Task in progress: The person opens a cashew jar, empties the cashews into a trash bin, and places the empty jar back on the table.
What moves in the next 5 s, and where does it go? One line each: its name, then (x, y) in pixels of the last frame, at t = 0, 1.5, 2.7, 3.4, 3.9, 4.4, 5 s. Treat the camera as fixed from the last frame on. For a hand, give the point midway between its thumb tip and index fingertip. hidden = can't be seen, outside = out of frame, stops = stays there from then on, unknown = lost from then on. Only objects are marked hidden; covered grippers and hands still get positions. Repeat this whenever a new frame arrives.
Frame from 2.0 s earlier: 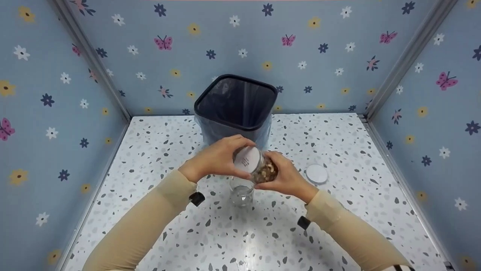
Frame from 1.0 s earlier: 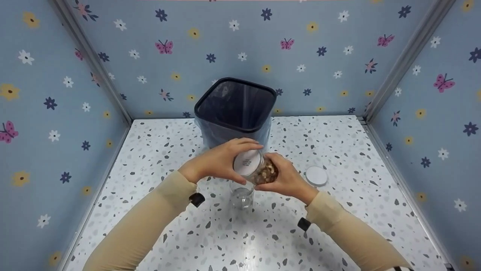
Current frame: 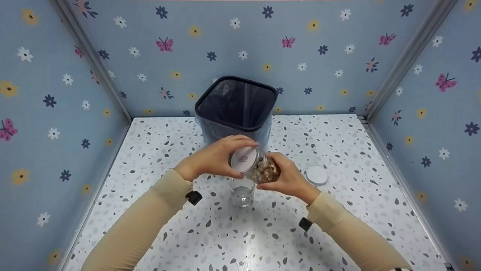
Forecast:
white jar lid with printed label: (243, 159) (224, 163) (212, 172) (209, 178) (207, 182) (207, 186) (207, 190)
left hand: (245, 158) (226, 162) (213, 170) (209, 176) (209, 179) (206, 183) (205, 187)

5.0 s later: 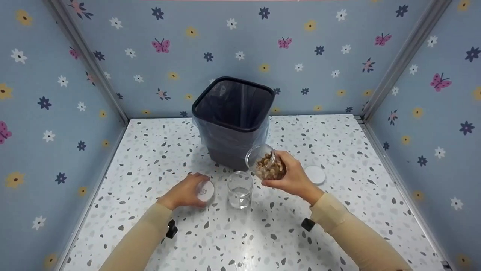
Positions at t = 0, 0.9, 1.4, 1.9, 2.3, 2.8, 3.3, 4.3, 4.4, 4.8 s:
left hand: (203, 188) (202, 191) (202, 191) (205, 184) (205, 179) (203, 174) (200, 167) (191, 153) (190, 152) (186, 146)

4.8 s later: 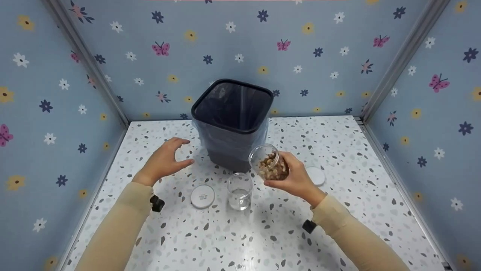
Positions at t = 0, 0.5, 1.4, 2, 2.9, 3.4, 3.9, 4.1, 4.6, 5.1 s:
left hand: (186, 147) (184, 140) (186, 126) (185, 116) (190, 103) stops

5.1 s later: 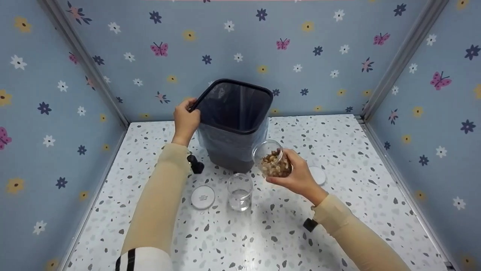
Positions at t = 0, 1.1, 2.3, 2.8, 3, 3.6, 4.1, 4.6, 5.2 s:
clear jar of cashews: (272, 160) (276, 152) (282, 140) (283, 134) (284, 132) (285, 124) (284, 118) (281, 112) (278, 106)
right hand: (265, 161) (270, 151) (276, 140) (278, 135) (278, 133) (279, 124) (278, 117) (275, 111) (274, 106)

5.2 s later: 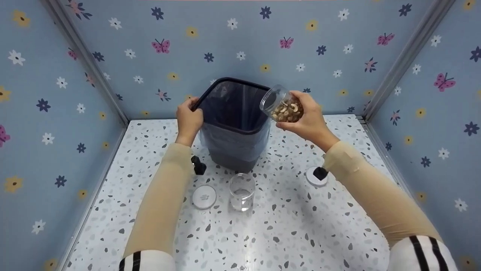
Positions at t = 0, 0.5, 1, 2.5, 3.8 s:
clear jar of cashews: (282, 105) (280, 102) (278, 100) (276, 97) (275, 98)
right hand: (278, 106) (277, 101) (275, 99) (273, 95) (272, 95)

